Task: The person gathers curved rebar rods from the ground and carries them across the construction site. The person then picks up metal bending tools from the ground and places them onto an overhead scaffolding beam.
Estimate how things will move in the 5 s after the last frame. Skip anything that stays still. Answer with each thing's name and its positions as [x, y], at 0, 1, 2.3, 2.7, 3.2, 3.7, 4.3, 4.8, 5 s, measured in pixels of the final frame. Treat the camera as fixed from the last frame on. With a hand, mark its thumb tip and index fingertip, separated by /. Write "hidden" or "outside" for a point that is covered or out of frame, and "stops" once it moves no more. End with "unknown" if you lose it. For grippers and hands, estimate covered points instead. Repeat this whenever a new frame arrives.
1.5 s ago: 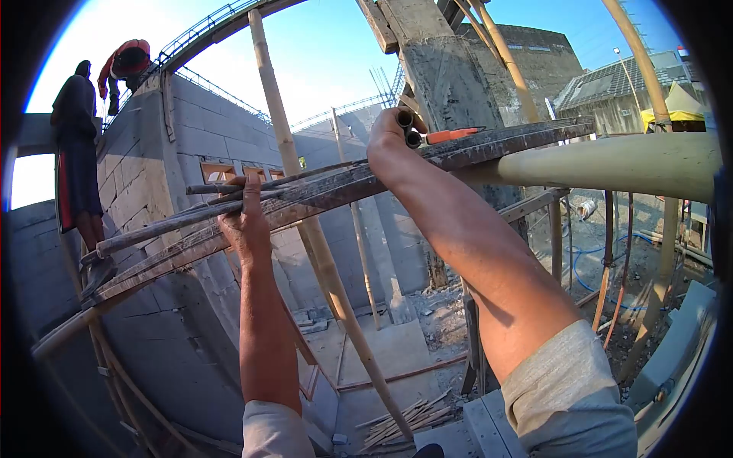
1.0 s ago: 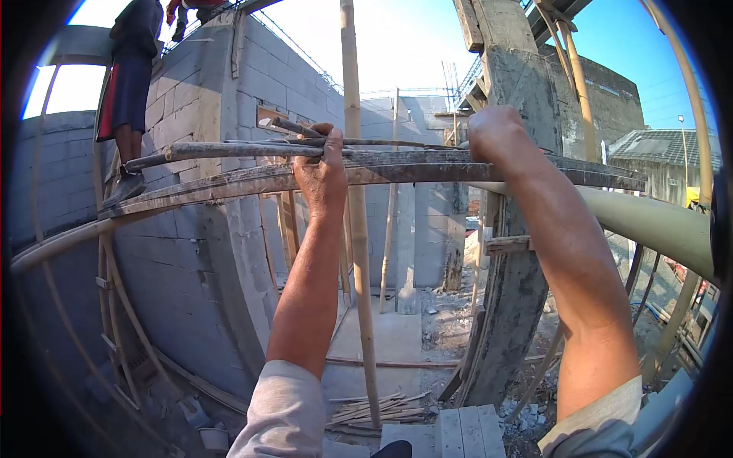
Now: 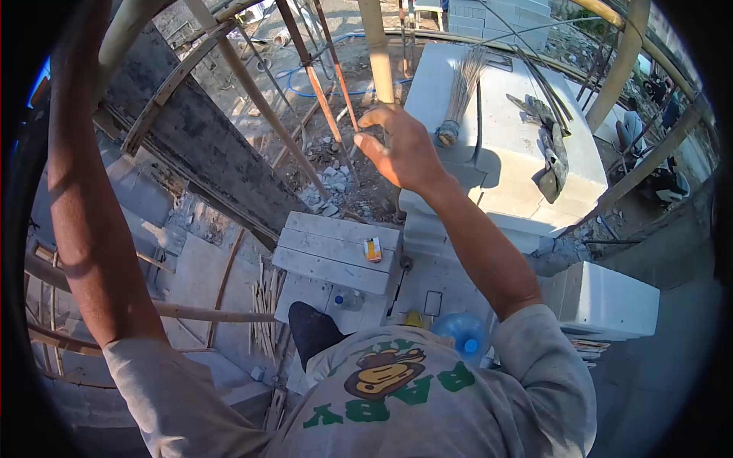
right hand: [362, 138]/[369, 124] [471, 123]/[461, 130] [365, 42]/[348, 44] unknown

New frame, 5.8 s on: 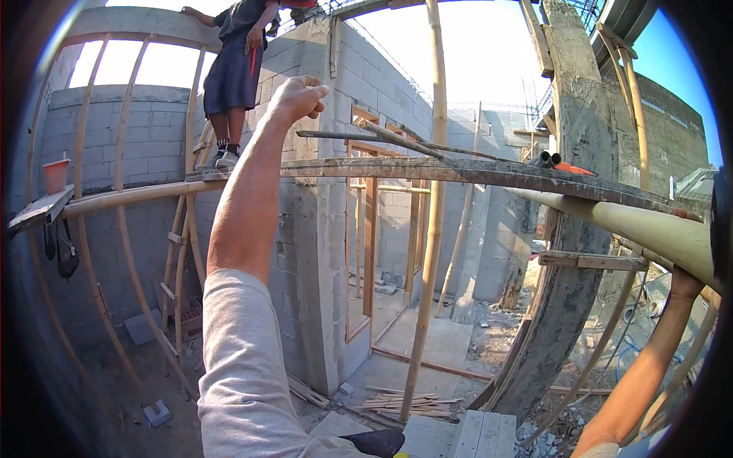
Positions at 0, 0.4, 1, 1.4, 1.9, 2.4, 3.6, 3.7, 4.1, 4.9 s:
steel rebar bending bars: [392, 137] [392, 137] [392, 137] [396, 140] [404, 132] [443, 137] [461, 168] [444, 149] [432, 140] [409, 147]
left hand: [325, 88]/[318, 85] [328, 90]/[329, 100] [380, 157]/[366, 119] [402, 140]/[363, 125] [376, 117]/[367, 106] [446, 123]/[441, 109] [517, 152]/[508, 189] [512, 131]/[500, 170] [448, 95]/[455, 140] [409, 106]/[419, 140]

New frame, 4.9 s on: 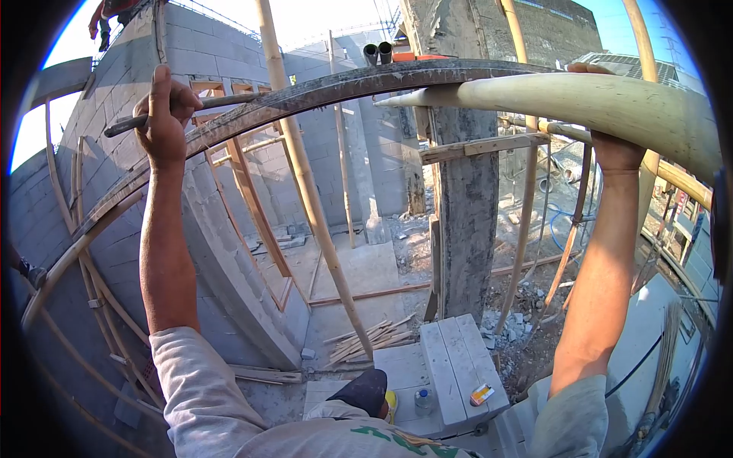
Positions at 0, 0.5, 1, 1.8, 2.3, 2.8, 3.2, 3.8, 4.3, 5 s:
left hand: [159, 71]/[188, 98] [185, 110]/[166, 96] [292, 185]/[291, 178] unknown
right hand: [641, 94]/[594, 68] [642, 98]/[592, 70] [653, 114]/[624, 94] unknown

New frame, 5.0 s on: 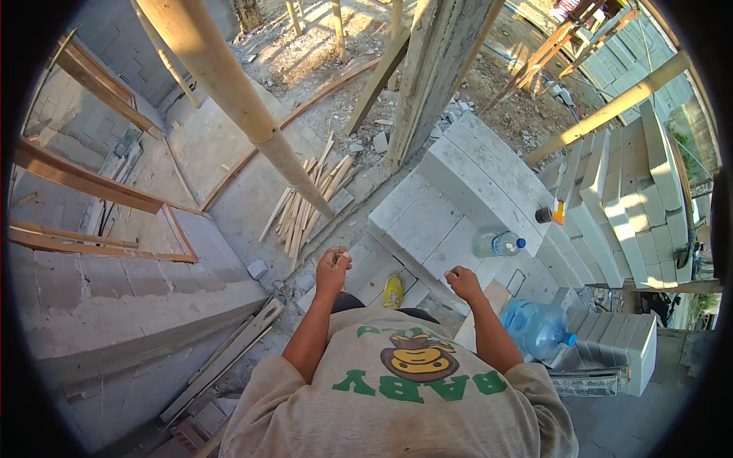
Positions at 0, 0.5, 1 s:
left hand: [345, 255]/[345, 251] [239, 257]/[242, 255] [232, 233]/[237, 233]
right hand: [446, 273]/[450, 276] [370, 264]/[379, 264] [318, 215]/[326, 216]

